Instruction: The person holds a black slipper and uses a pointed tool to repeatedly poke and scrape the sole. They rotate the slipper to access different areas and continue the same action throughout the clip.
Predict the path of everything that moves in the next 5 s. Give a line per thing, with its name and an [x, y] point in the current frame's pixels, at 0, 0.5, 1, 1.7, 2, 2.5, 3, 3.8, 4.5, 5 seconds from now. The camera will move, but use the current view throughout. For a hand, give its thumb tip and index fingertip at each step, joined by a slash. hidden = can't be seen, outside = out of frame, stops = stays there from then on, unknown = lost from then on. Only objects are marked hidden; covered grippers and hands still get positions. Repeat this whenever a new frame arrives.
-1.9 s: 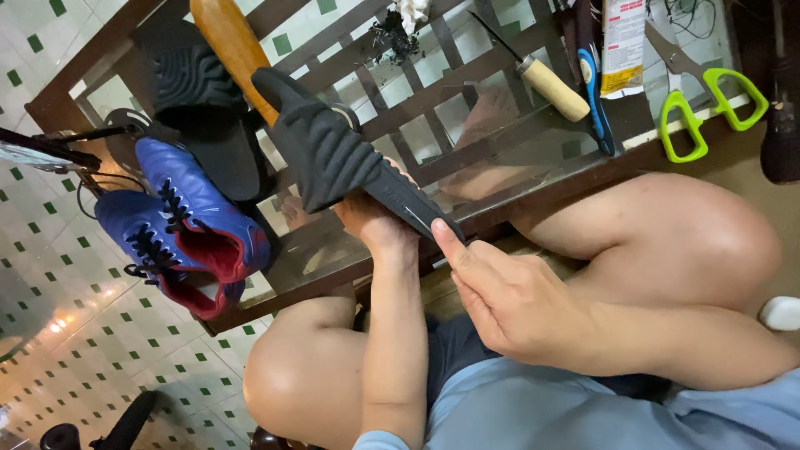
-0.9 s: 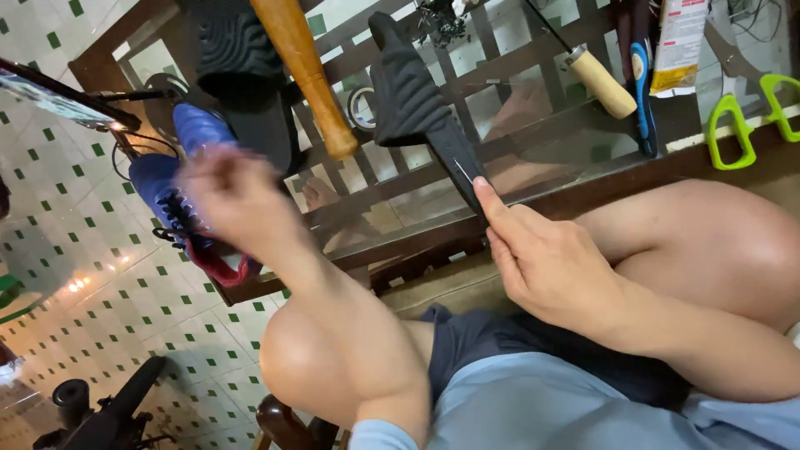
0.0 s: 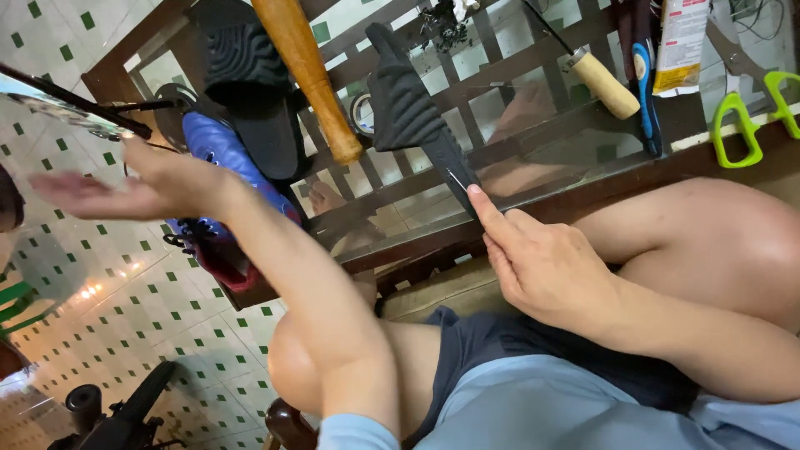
left hand: [135, 146]/[58, 165] [388, 161]/[372, 143] [89, 144]/[57, 142] [176, 152]/[140, 142] [361, 148]/[347, 132] [407, 156]/[373, 132] [392, 142]/[392, 126] [53, 154]/[70, 137] [169, 187]/[139, 177] [403, 170]/[375, 140]

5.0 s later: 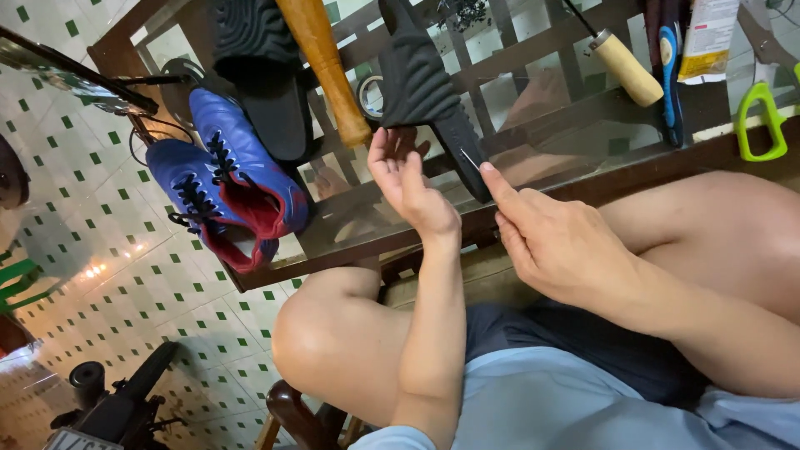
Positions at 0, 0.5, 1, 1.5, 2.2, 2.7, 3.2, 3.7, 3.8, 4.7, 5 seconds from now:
black slipper with ridged strap: [425, 94] [422, 92] [400, 118] [393, 141] [395, 146] [397, 134] [408, 131] [447, 136] [438, 134] [400, 135] [401, 136]
wooden-handled awl with thin silver needle: [479, 169] [475, 166] [468, 194] [467, 208] [470, 209] [473, 197] [485, 209] [466, 198] [463, 192] [481, 205] [486, 204]
left hand: [412, 159]/[385, 128] [409, 124]/[386, 103] [397, 136]/[427, 100] [411, 154]/[444, 136] [438, 165]/[465, 153] [437, 152]/[459, 144] [442, 158]/[458, 153] [453, 153]/[462, 145] [443, 148]/[451, 137] [428, 149]/[441, 141] [427, 149]/[442, 141]
right hand: [507, 224]/[490, 165] [504, 220]/[487, 161] [506, 250]/[482, 190] [508, 264]/[479, 205] [510, 267]/[482, 206] [527, 241]/[489, 186] [529, 233]/[472, 192] [522, 220]/[471, 180] [519, 221]/[471, 174] [524, 263]/[495, 202] [522, 262]/[499, 201]

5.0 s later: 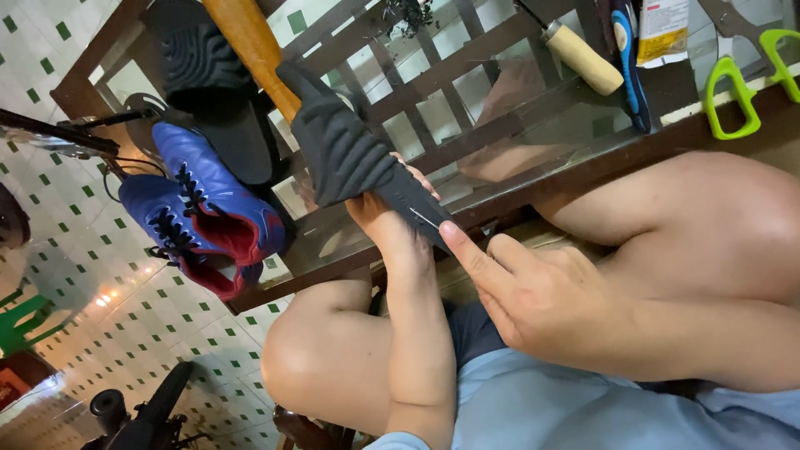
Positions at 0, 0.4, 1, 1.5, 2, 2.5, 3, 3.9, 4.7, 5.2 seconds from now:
black slipper with ridged strap: [358, 159] [356, 164] [355, 169] [357, 171] [319, 163] [324, 161] [328, 163] [326, 163] [371, 159] [396, 159]
wooden-handled awl with thin silver needle: [439, 228] [438, 227] [438, 224] [438, 220] [437, 239] [447, 242] [452, 241] [446, 221] [444, 205] [454, 198]
left hand: [385, 168]/[399, 158] [383, 170]/[399, 160] [379, 174]/[399, 165] [372, 178]/[395, 168] [335, 163]/[359, 152] [324, 177]/[374, 163] [336, 176]/[380, 164] [319, 177]/[357, 164] [300, 180]/[332, 165] [317, 175]/[344, 161]
right hand: [481, 281]/[450, 225] [476, 280]/[449, 222] [472, 274]/[447, 218] [473, 273]/[450, 214] [463, 273]/[448, 213] [469, 272]/[436, 229] [471, 273]/[442, 228] [480, 230]/[423, 207] [490, 199]/[431, 187] [490, 181]/[435, 178]

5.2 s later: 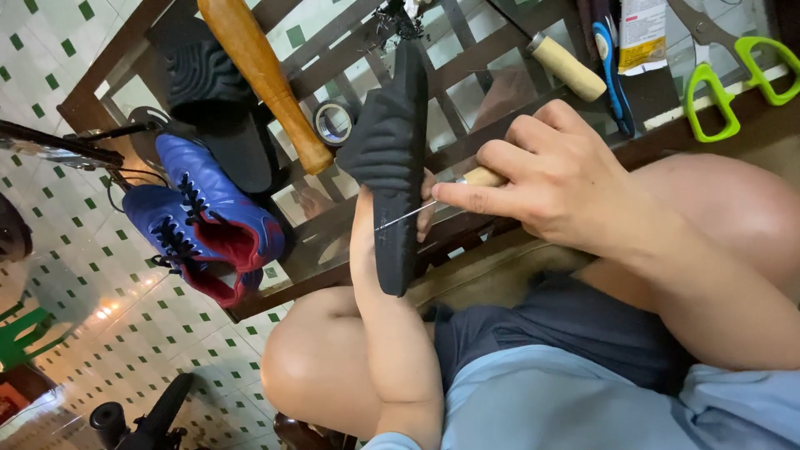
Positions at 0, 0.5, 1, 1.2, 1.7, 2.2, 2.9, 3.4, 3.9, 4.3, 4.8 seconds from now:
black slipper with ridged strap: [391, 160] [340, 161] [326, 168] [326, 167] [324, 163] [321, 163] [324, 163] [329, 164] [334, 165] [330, 166] [354, 158]
wooden-handled awl with thin silver needle: [448, 195] [435, 197] [435, 233] [436, 232] [438, 230] [435, 229] [436, 230] [437, 229] [434, 230] [442, 226] [446, 211]
left hand: [314, 177]/[341, 162] [320, 175]/[342, 161] [327, 172]/[345, 159] [330, 174]/[346, 161] [334, 172]/[346, 160] [333, 172]/[358, 163] [338, 174]/[361, 164] [351, 175]/[373, 169] [363, 172]/[380, 168] [353, 174]/[373, 168] [335, 169]/[388, 166]
right hand: [483, 178]/[429, 176] [475, 235]/[439, 188] [471, 273]/[437, 230] [471, 270]/[436, 230] [472, 267]/[438, 227] [470, 265]/[436, 226] [469, 264]/[437, 225] [470, 264]/[437, 225] [470, 262]/[437, 227] [473, 253]/[431, 219] [494, 226]/[435, 213]

